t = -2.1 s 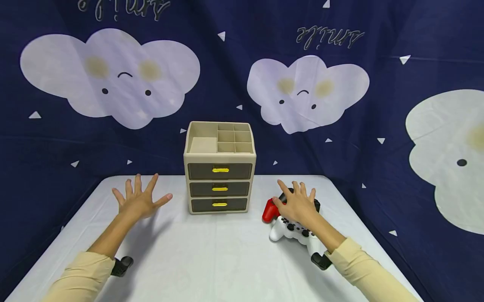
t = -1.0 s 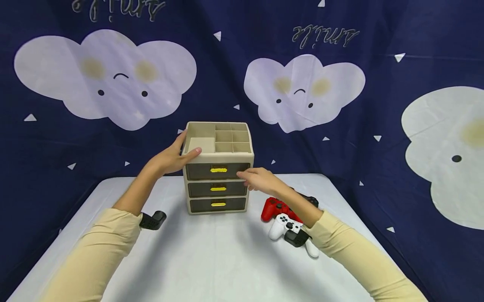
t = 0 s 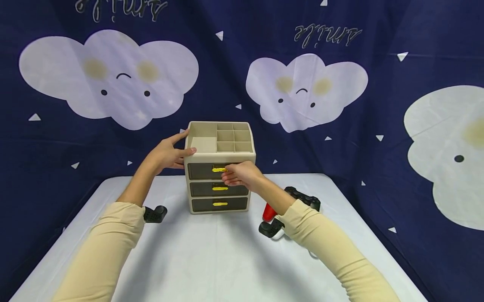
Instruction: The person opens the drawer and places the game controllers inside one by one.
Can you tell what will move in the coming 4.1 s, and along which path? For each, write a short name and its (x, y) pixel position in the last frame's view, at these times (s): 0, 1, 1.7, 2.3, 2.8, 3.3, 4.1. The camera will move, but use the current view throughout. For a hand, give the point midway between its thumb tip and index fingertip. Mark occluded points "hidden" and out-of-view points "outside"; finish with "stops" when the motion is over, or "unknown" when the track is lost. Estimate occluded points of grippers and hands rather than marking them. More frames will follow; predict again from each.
translucent gray drawer with gold handle: (219, 170) (219, 187) (219, 195) stops
white game controller: (287, 235) (287, 235) (287, 235) (287, 235) (287, 235) (287, 235) (297, 232)
right hand: (223, 172) (225, 192) (225, 208) (235, 201) (267, 185) (292, 203) (298, 229)

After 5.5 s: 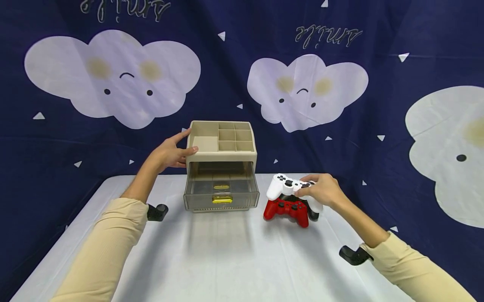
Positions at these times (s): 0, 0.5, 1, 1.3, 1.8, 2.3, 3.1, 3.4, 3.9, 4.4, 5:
white game controller: (295, 187) (283, 167) (255, 162) (238, 162) (222, 169) (217, 176) stops
right hand: (299, 188) (288, 167) (261, 160) (244, 162) (227, 169) (223, 177) (224, 180) (223, 179) (221, 169) (221, 192) (224, 211)

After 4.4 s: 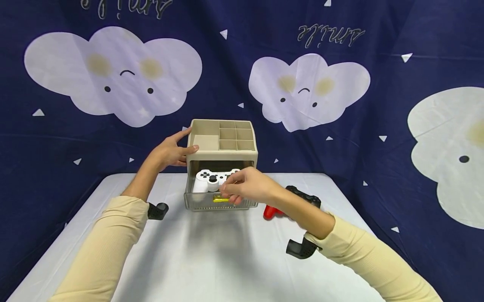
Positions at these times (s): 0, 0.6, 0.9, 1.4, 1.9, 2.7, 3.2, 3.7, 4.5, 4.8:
translucent gray drawer with gold handle: (221, 194) (221, 194) (222, 194) (219, 187) (220, 177) (222, 168) stops
right hand: (222, 192) (225, 211) (226, 208) (222, 198) (224, 183) (224, 169) (225, 172) (228, 191) (224, 190) (224, 196)

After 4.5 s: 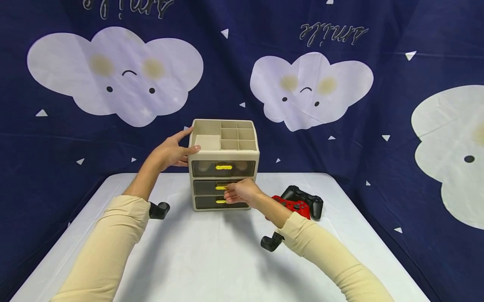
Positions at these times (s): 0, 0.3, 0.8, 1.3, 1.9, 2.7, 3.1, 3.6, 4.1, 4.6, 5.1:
translucent gray drawer with gold handle: (222, 187) (223, 192) (223, 203) (223, 210) stops
right hand: (225, 190) (226, 196) (226, 211) (228, 223) (228, 225) (255, 191) (277, 186) (291, 193) (297, 201) (296, 204) (294, 206)

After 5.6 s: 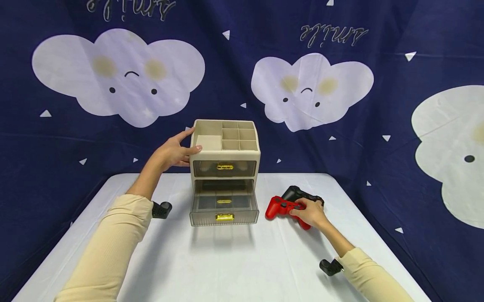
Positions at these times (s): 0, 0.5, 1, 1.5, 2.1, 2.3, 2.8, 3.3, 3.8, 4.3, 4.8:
red game controller: (289, 208) (289, 208) (290, 200) (288, 184) (262, 180) (251, 179) (231, 180) (222, 185) (221, 191) stops
right hand: (294, 208) (294, 210) (296, 202) (295, 184) (269, 181) (258, 181) (238, 182) (229, 188) (227, 193) (227, 194) (228, 197)

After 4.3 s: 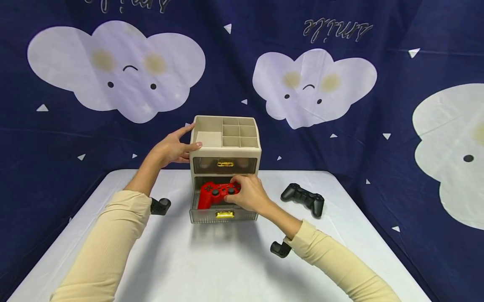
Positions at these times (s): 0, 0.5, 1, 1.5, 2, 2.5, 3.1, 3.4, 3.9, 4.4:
translucent gray drawer with gold handle: (224, 209) (224, 209) (224, 209) (224, 209) (224, 209) (224, 209) (224, 209) (224, 206) (223, 198) (224, 191)
right hand: (228, 191) (229, 194) (228, 192) (220, 195) (225, 221) (229, 227) (227, 220) (226, 215) (226, 206) (226, 196)

